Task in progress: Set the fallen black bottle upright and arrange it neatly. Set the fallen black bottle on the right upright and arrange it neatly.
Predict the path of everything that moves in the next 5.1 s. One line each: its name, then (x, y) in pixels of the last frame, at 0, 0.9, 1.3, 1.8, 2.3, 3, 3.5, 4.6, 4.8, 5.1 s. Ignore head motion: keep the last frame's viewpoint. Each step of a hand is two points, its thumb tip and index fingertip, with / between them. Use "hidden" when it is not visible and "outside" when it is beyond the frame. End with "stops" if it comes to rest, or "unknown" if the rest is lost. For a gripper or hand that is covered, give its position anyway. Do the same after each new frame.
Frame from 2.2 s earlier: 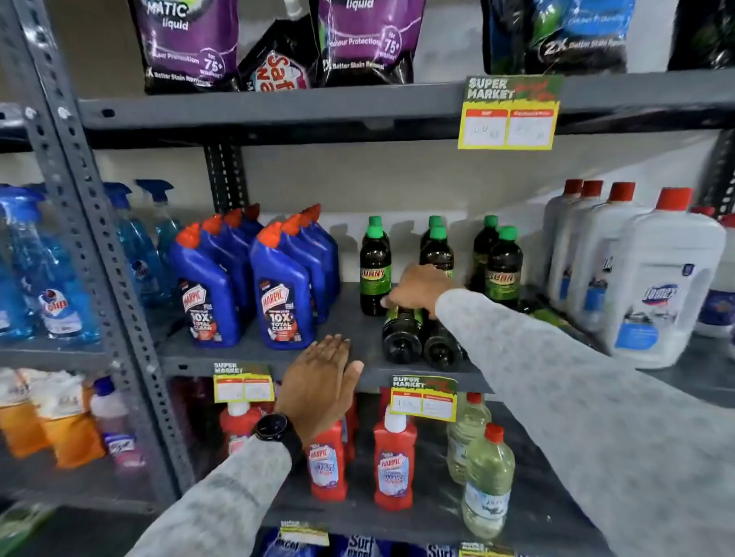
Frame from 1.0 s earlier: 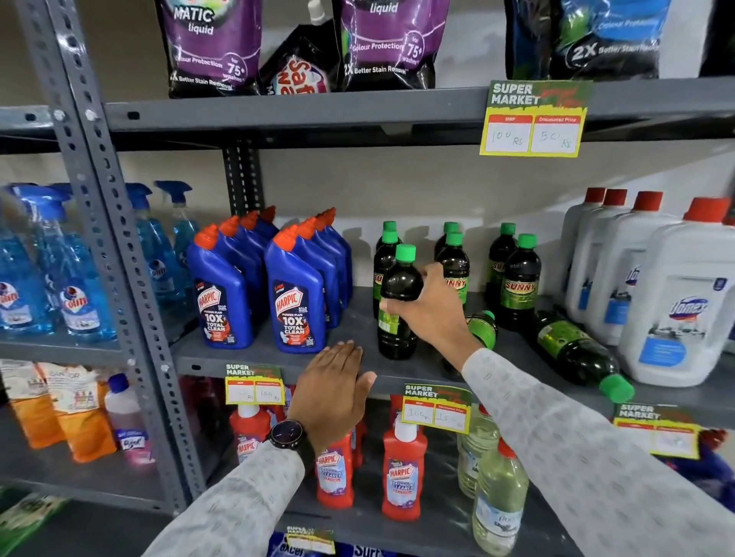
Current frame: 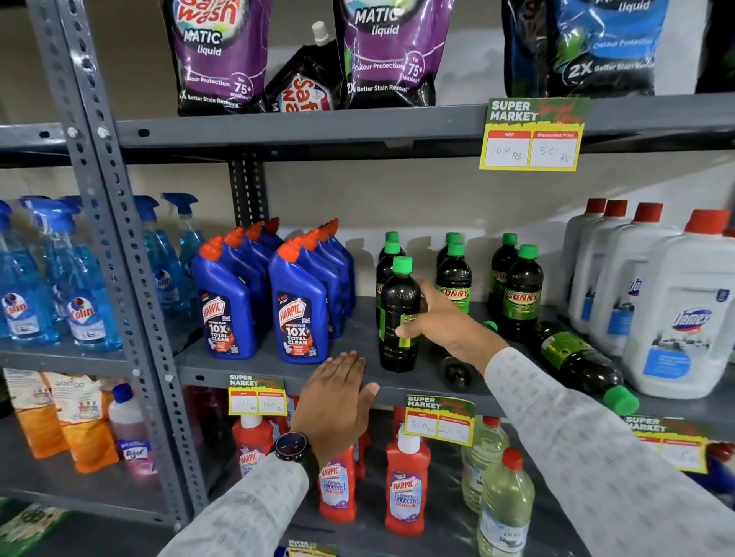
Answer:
black Sunny bottle with green cap: (469, 358) (469, 358) (469, 358) (469, 358) (469, 358) (475, 358) (485, 320) (472, 324) stops
right hand: (397, 336)/(403, 284) (396, 330)/(400, 284) (389, 329)/(400, 288) (394, 356)/(399, 317) (398, 360)/(403, 325) (450, 333)/(478, 345) (463, 311)/(488, 308) (450, 360)/(464, 327) (447, 355)/(473, 325) (457, 364)/(472, 323)

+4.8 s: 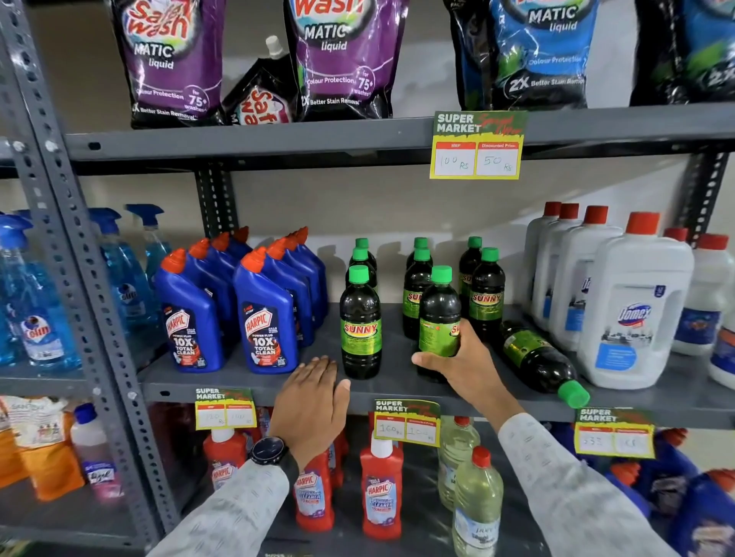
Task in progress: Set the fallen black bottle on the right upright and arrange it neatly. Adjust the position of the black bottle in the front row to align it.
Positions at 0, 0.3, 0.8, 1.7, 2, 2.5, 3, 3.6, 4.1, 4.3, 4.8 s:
black Sunny bottle with green cap: (539, 361) (539, 361) (539, 361) (539, 361) (531, 353) (541, 357) (519, 319) (506, 331) stops
right hand: (412, 359)/(438, 327) (423, 367)/(437, 326) (417, 365)/(436, 325) (422, 361)/(449, 318) (519, 359)/(540, 334) (547, 379)/(577, 374) (513, 280)/(532, 266) (487, 283)/(511, 265) (486, 368)/(504, 336) (478, 366)/(507, 337) (483, 365)/(508, 331)

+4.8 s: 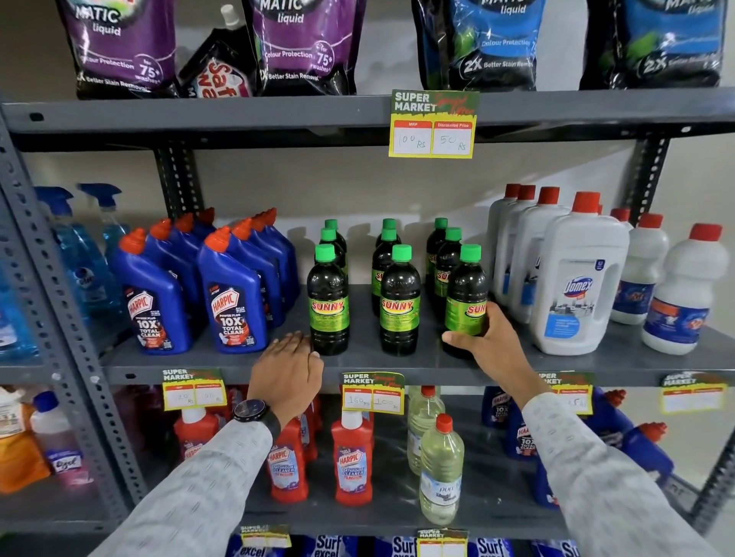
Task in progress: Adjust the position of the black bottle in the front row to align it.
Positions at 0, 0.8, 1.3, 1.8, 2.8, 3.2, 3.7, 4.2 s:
left hand: (314, 352)/(305, 342) (312, 351)/(304, 342) (330, 333)/(296, 301) (332, 339)/(312, 304) (333, 344)/(310, 295) (383, 345)/(354, 311) (403, 340)/(380, 303) (407, 341)/(379, 301)
right hand: (444, 337)/(468, 305) (442, 340)/(470, 307) (413, 331)/(436, 305) (373, 340)/(405, 309) (373, 340)/(404, 302) (441, 328)/(473, 300) (451, 340)/(482, 303) (452, 341)/(484, 302)

